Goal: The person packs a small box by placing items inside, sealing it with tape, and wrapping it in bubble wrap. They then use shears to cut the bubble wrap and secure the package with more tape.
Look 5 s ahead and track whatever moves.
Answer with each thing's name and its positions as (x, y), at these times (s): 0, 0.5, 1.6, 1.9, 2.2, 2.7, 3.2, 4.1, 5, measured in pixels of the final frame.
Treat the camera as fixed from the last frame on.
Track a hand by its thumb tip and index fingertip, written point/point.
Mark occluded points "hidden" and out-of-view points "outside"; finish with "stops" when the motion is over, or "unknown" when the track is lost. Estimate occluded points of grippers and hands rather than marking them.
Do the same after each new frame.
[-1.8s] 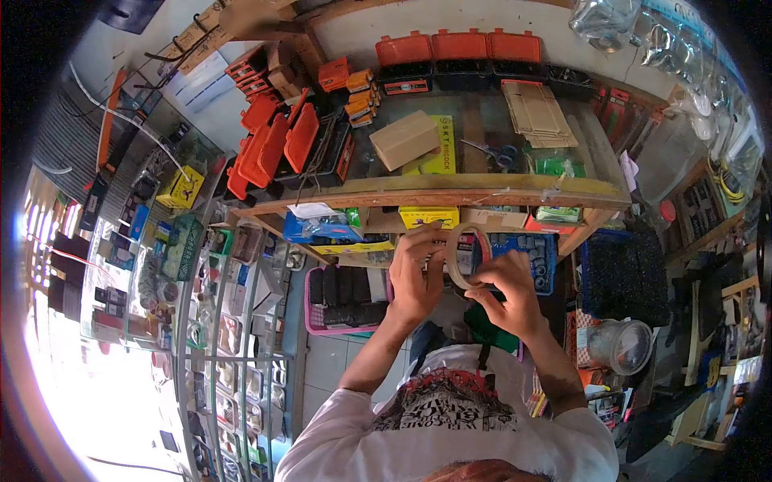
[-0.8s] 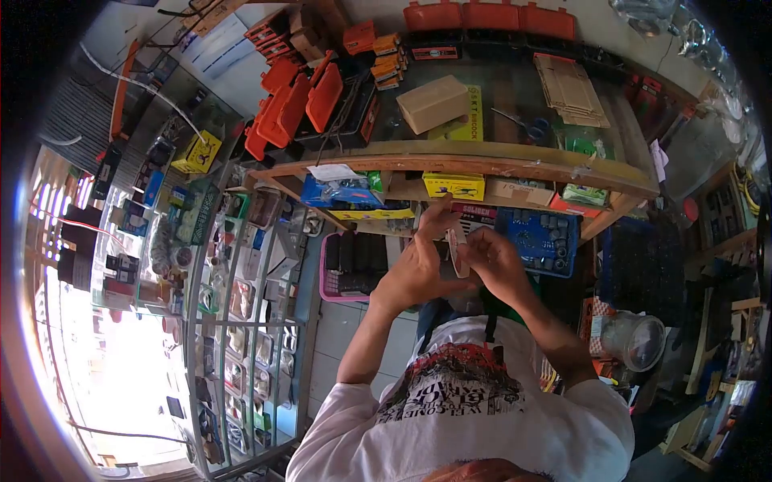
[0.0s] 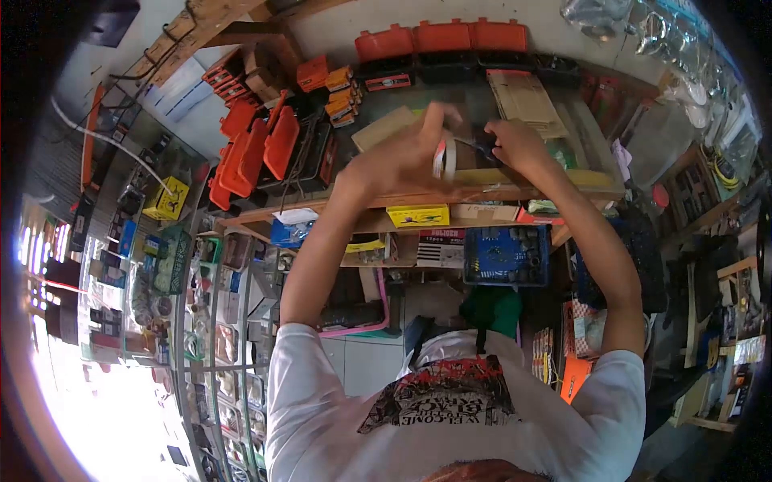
roll of clear tape: (445, 158) (454, 137) (462, 134) (463, 135) (469, 140) (475, 156) (467, 153) (459, 149) (459, 149)
blue-handled scissors: (485, 147) (509, 126) (497, 120) (502, 118) (521, 114) (525, 140) stops
small cardboard box: (384, 130) (384, 130) (384, 130) (384, 130) (384, 130) (384, 130) (384, 130) (384, 130) (372, 147)
left hand: (451, 189)/(450, 119) (462, 157)/(459, 100) (467, 153)/(470, 97) (470, 155)/(472, 97) (474, 164)/(479, 104) (477, 169)/(496, 129) (482, 143)/(488, 111) (319, 160)/(337, 151) (328, 148)/(348, 137)
right hand: (497, 150)/(492, 133) (527, 137)/(517, 116) (516, 132)/(506, 115) (521, 130)/(510, 111) (540, 125)/(530, 105) (543, 149)/(540, 136) (535, 141)/(533, 130) (403, 156)/(406, 151) (363, 124)/(364, 114)

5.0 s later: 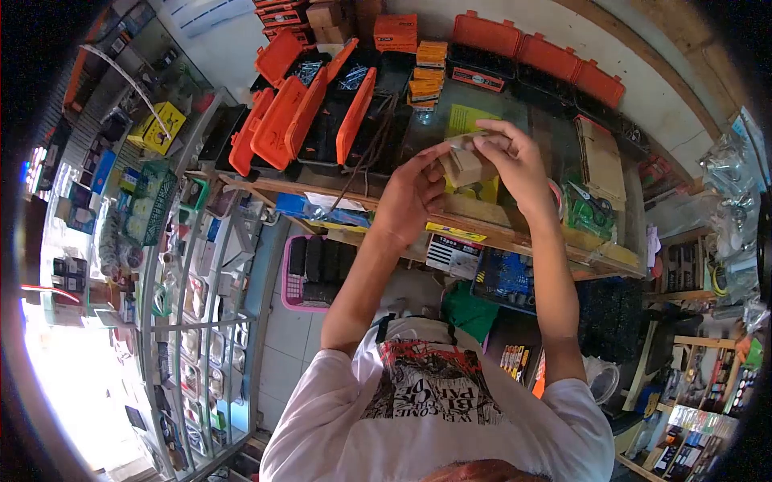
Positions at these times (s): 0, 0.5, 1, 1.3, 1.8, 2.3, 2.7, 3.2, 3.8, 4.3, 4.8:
small cardboard box: (467, 163) (467, 162) (468, 160) (470, 156) (476, 152) (479, 152) (479, 151) (479, 148) (476, 149) stops
left hand: (427, 153)/(450, 145) (427, 159)/(447, 150) (423, 161)/(445, 154) (422, 162)/(445, 153) (434, 160)/(441, 161) (440, 156)/(441, 164) (442, 152)/(443, 164) (445, 154)/(451, 159) (436, 152)/(452, 151) (451, 167)/(461, 167) (455, 164)/(459, 165)
right hand: (477, 140)/(475, 124) (471, 143)/(476, 126) (480, 138)/(476, 129) (473, 153)/(470, 137) (465, 177)/(462, 157) (467, 177)/(463, 159) (465, 176)/(466, 149) (470, 176)/(454, 153) (475, 174)/(462, 155) (481, 177)/(469, 162) (476, 170)/(468, 154)

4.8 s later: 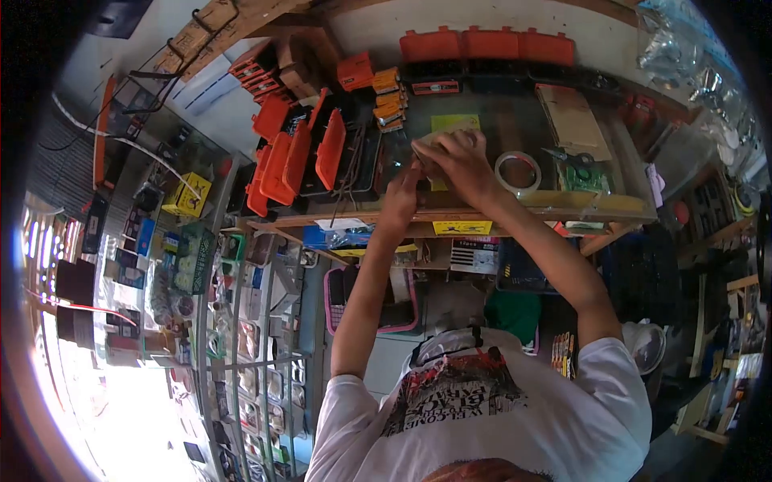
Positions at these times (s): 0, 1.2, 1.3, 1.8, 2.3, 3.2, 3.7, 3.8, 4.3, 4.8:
small cardboard box: (443, 152) (455, 136) (455, 136) (455, 136) (455, 136) (455, 136) (455, 136) (455, 136) hidden hidden
black bubble wrap sheet: (630, 277) (650, 276) (650, 282) (638, 274) (635, 277) (612, 266) (507, 304) (515, 289) (467, 175) (434, 137)
left hand: (414, 164)/(425, 164) (420, 270)/(429, 266) (424, 267)/(430, 264) (431, 281)/(430, 281) (446, 278)/(442, 274) (526, 250)/(548, 263) (467, 317)/(473, 295) (463, 322)/(467, 300) (424, 291)/(430, 275) (410, 244)/(418, 232)
right hand: (436, 163)/(425, 152) (642, 276)/(647, 275) (645, 279)/(652, 277) (661, 274)/(667, 269) (673, 277)/(674, 282) (537, 322)/(538, 312) (571, 299)/(547, 279) (583, 280)/(565, 264) (525, 74)/(512, 68) (457, 24)/(469, 24)

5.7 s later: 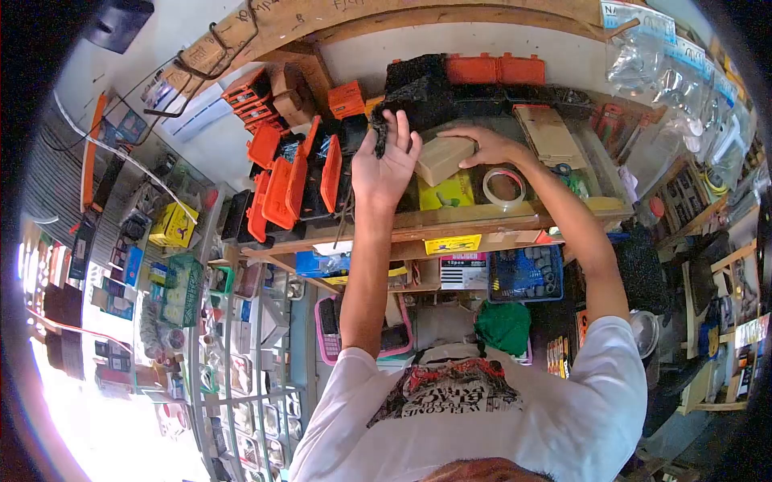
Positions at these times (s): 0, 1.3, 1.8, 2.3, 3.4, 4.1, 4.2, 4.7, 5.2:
small cardboard box: (443, 158) (448, 185) (456, 185) (452, 180) hidden hidden hidden hidden hidden
black bubble wrap sheet: (414, 96) (438, 154) (441, 154) (439, 144) (444, 150) (440, 150) (437, 151) (433, 150) (450, 165)
left hand: (372, 128)/(382, 114) (433, 252)/(433, 249) (438, 254)/(442, 250) (414, 193)/(428, 192) (434, 165)/(420, 168) (434, 166)/(419, 173) (433, 167)/(421, 174) (431, 167)/(421, 166) (452, 211)/(446, 154)
right hand: (461, 170)/(440, 136) (470, 197)/(460, 170) (477, 200)/(469, 171) (497, 213)/(468, 171) (471, 165)/(476, 162) (473, 155)/(477, 154) (475, 148)/(481, 141) (463, 208)/(449, 172) (456, 185)/(451, 170)

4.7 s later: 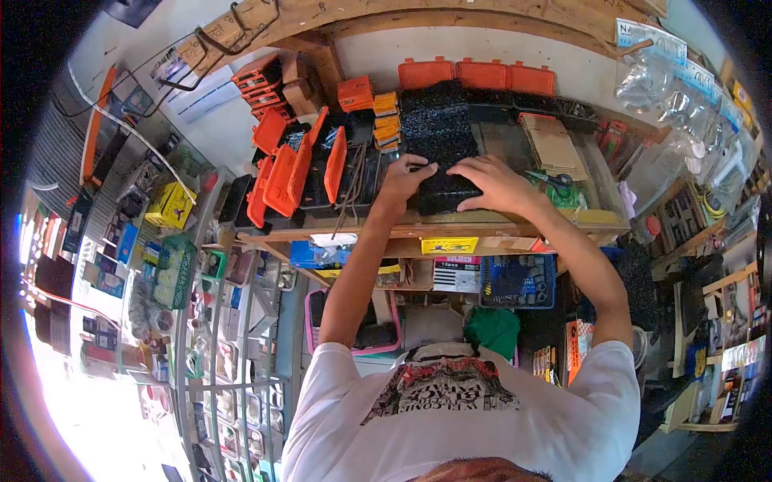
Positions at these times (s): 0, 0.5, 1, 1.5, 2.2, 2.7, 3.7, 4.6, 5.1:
roll of clear tape: (517, 198) (517, 198) (517, 198) (517, 198) (517, 198) (517, 198) (517, 198) (530, 187) (473, 230)
black bubble wrap sheet: (439, 149) (454, 166) (453, 168) (451, 164) (450, 172) (460, 179) (462, 175) (454, 167) (454, 167)
left hand: (435, 166)/(425, 164) (453, 211)/(452, 154) (454, 208)/(446, 163) (455, 189)/(445, 160) (453, 207)/(449, 167) (445, 209)/(445, 165) (446, 203)/(445, 158) (477, 196)/(462, 145) (453, 239)/(447, 194)
right hand: (464, 209)/(453, 172) (458, 186)/(454, 171) (454, 184)/(452, 171) (463, 184)/(457, 165) (466, 192)/(463, 169) (456, 167)/(464, 169) (455, 146)/(458, 148) (532, 223)/(531, 209) (498, 278)/(518, 256)

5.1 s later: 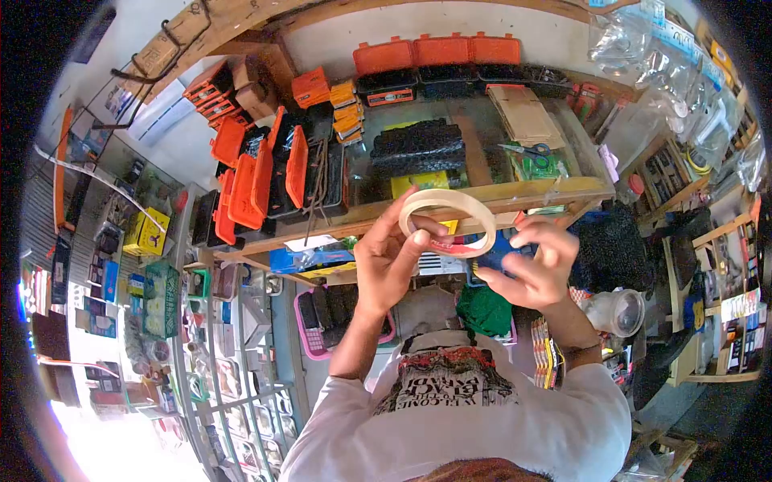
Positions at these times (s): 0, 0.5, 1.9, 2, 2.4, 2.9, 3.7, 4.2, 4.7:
roll of clear tape: (448, 222) (428, 273) (371, 333) (375, 335) (376, 339) (360, 346) (360, 361) (365, 362) (367, 356)
left hand: (427, 235)/(414, 186) (420, 280)/(409, 237) (373, 325)/(371, 304) (376, 326)/(377, 306) (371, 328)/(374, 312) (360, 334)/(364, 319) (358, 344)/(361, 337) (361, 347)/(366, 337) (363, 343)/(368, 329)
right hand: (482, 270)/(501, 247) (444, 279)/(432, 260) (386, 342)/(387, 340) (388, 347)/(390, 346) (395, 351)/(414, 348) (375, 358)/(378, 361) (376, 380)/(383, 376) (384, 378)/(388, 376) (375, 372)/(378, 370)

